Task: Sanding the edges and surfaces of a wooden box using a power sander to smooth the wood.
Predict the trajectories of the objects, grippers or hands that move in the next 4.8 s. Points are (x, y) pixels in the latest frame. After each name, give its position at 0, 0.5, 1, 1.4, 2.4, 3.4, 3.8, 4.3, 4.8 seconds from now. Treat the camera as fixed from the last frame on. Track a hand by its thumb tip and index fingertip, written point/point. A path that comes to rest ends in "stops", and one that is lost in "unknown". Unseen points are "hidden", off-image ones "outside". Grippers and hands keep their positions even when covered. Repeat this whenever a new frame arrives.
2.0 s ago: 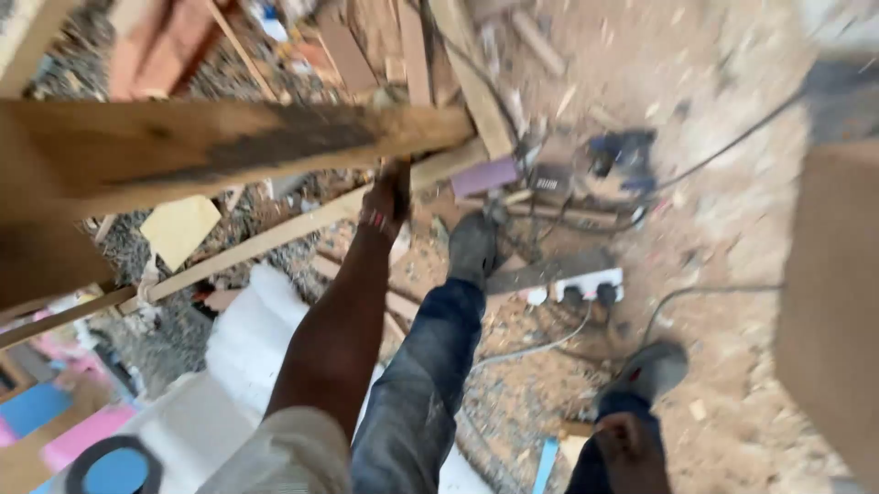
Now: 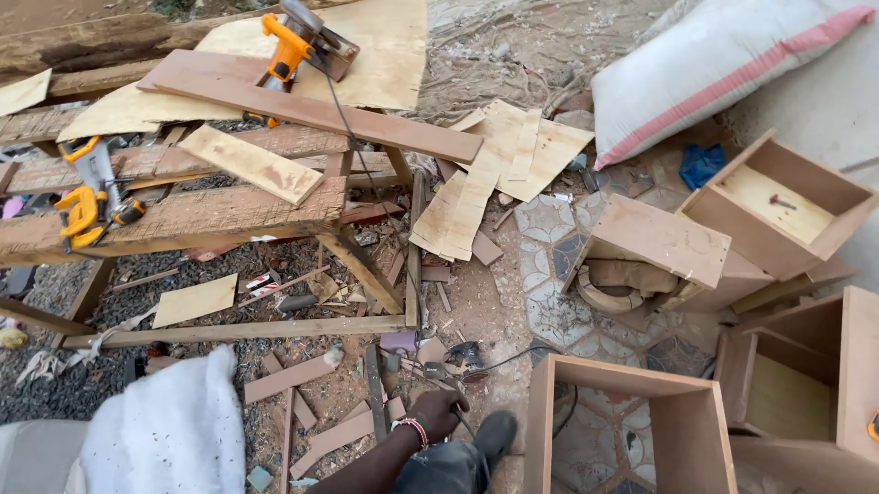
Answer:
orange corded disc sander: hidden (637, 491) (597, 394) (580, 389) (588, 385) (586, 388) (617, 399) (587, 391) (600, 384)
open-ended wooden box frame: (629, 428) (629, 428) (629, 407) (627, 385) (628, 390) (631, 396) (632, 405) stops
left hand: (460, 409)/(465, 406) (494, 475)/(487, 471) (559, 449)/(537, 430) (559, 430)/(542, 415) (555, 430)/(539, 416) (556, 433)/(540, 419) stops

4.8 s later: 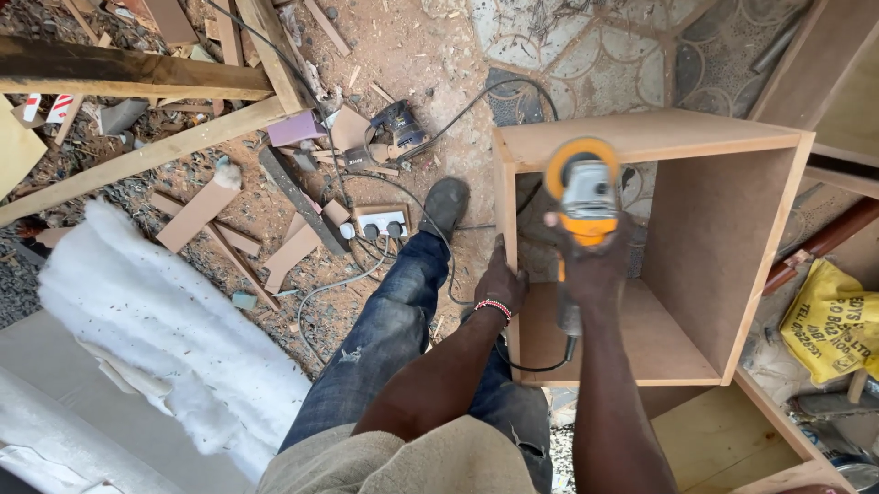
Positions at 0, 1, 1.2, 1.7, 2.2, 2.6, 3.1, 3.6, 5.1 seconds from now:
orange corded disc sander: (588, 222) (547, 224) (593, 231) (543, 230) (629, 228) (698, 220) (505, 221) (611, 280) (551, 216)
left hand: (523, 272)/(505, 248) (523, 271)/(499, 239) (522, 272)/(499, 240) (524, 273)/(498, 240) (518, 274)/(495, 240) (521, 273)/(499, 239) (514, 282)/(504, 253) (498, 203)/(478, 164) (530, 264)/(504, 241)
right hand: (546, 219)/(599, 214) (512, 223)/(567, 213) (548, 223)/(611, 223) (506, 229)/(560, 215) (587, 227)/(645, 232) (670, 191)/(690, 198) (470, 227)/(522, 210) (574, 271)/(611, 265) (524, 220)/(575, 211)

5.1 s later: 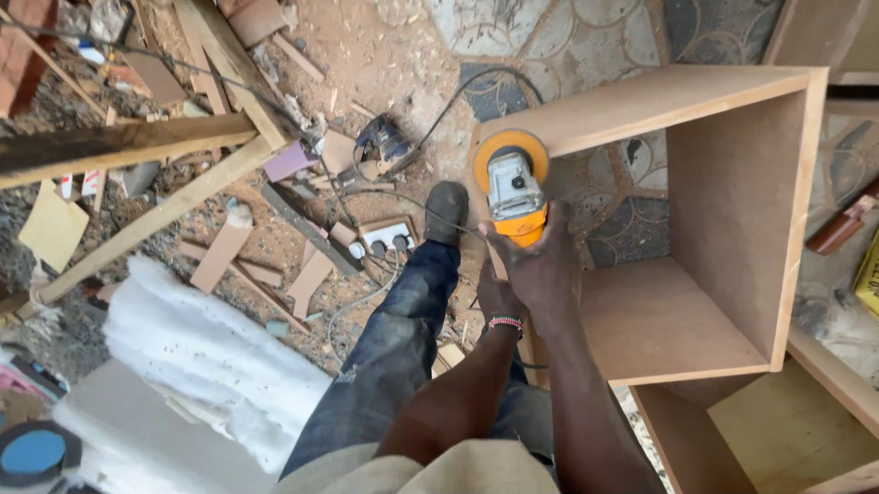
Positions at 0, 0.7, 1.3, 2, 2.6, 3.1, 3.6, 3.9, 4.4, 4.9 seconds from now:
orange corded disc sander: (519, 217) (594, 217) (702, 195) (565, 212) (791, 169) (777, 162) (812, 196) (819, 150) (809, 175) (806, 215)
open-ended wooden box frame: (648, 231) (649, 231) (648, 230) (646, 228) (632, 230) stops
left hand: (520, 264)/(492, 243) (512, 265)/(490, 250) (511, 261)/(501, 252) (513, 265)/(493, 250) (506, 264)/(501, 258) (507, 260)/(488, 249) (504, 262)/(487, 252) (505, 262)/(489, 252) (505, 261)/(493, 255) (504, 264)/(494, 262)
right hand: (489, 226)/(546, 207) (543, 214)/(613, 199) (667, 182)/(727, 175) (520, 212)/(586, 196) (758, 146)/(799, 152) (749, 144)/(788, 161) (795, 156)/(803, 192) (805, 106)/(823, 148) (799, 131)/(810, 169) (799, 163)/(807, 204)

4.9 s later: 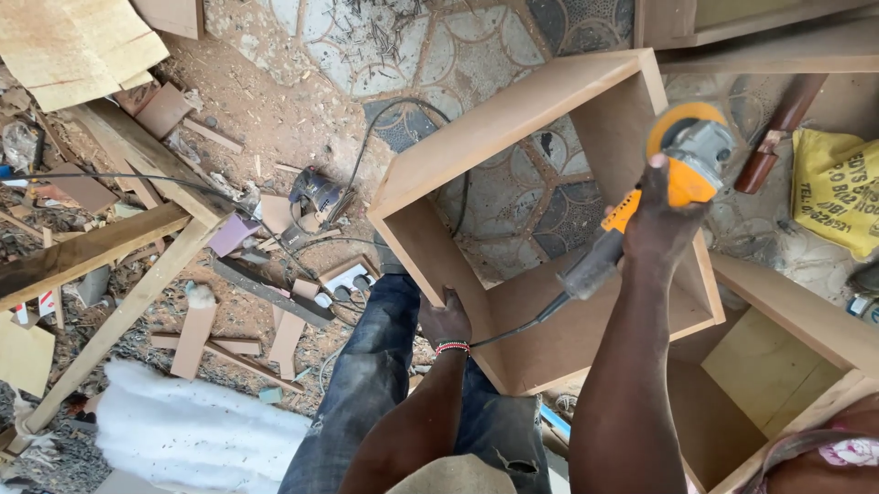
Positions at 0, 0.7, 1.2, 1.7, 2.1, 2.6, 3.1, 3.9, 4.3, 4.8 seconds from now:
orange corded disc sander: (673, 185) (674, 244) (676, 315) (652, 117) (659, 194) (708, 364) (632, 126) (664, 246) (642, 131) (669, 259)
open-ended wooden box frame: (548, 226) (550, 227) (561, 239) (557, 229) (569, 238) (584, 252) stops
left hand: (446, 287)/(439, 287) (443, 286)/(429, 284) (435, 258)/(373, 243) (451, 182)/(448, 154) (446, 185)/(444, 155) (445, 188)/(441, 162) stops
right hand: (647, 142)/(676, 173) (658, 204)/(682, 237) (662, 287)/(667, 304) (631, 90)/(660, 119) (640, 161)/(684, 207) (716, 336)/(696, 354) (611, 104)/(648, 134) (651, 205)/(667, 245) (631, 100)/(658, 138) (663, 218)/(683, 257)

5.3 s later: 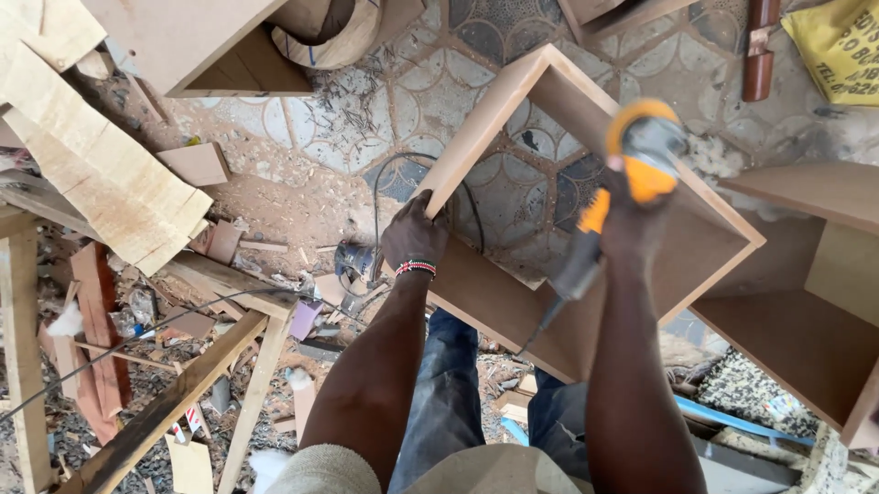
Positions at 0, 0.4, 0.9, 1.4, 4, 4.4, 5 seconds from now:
orange corded disc sander: (636, 178) (583, 118) (664, 215) (594, 124) hidden hidden hidden
open-ended wooden box frame: (570, 221) (571, 218) (572, 220) (574, 218) (464, 172) (459, 144) (473, 141)
left hand: (439, 216)/(429, 195) (440, 215)/(429, 192) (438, 217)/(429, 194) (439, 215)/(429, 192) (427, 236)/(397, 227) (421, 227)/(401, 228) (425, 220)/(405, 216)
right hand: (610, 157)/(663, 178) (559, 103)/(606, 117) (639, 192)/(668, 214) (566, 102)/(626, 125) unknown

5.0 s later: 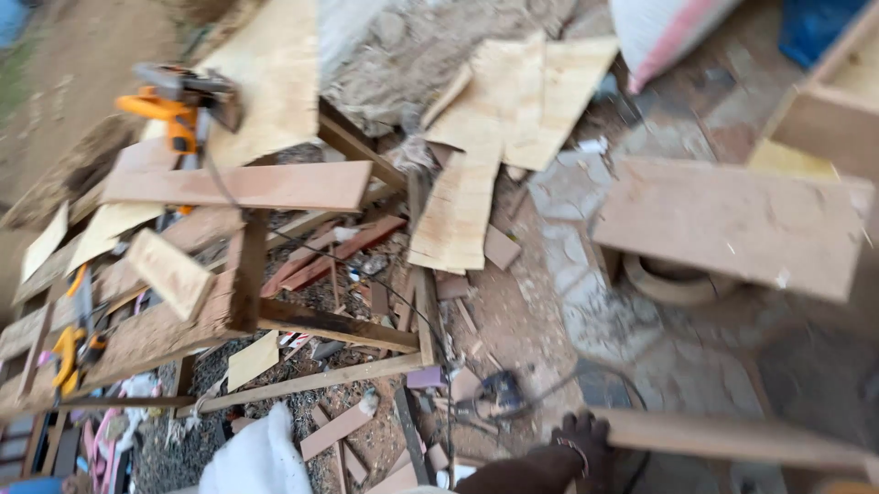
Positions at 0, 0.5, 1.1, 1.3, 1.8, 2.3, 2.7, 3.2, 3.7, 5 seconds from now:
open-ended wooden box frame: (728, 451) outside outside outside outside outside outside outside outside outside
left hand: (625, 450)/(605, 426) (593, 483)/(596, 428) stops
right hand: (825, 441)/(826, 442) outside outside (842, 483)/outside outside outside (853, 481)/outside outside outside outside

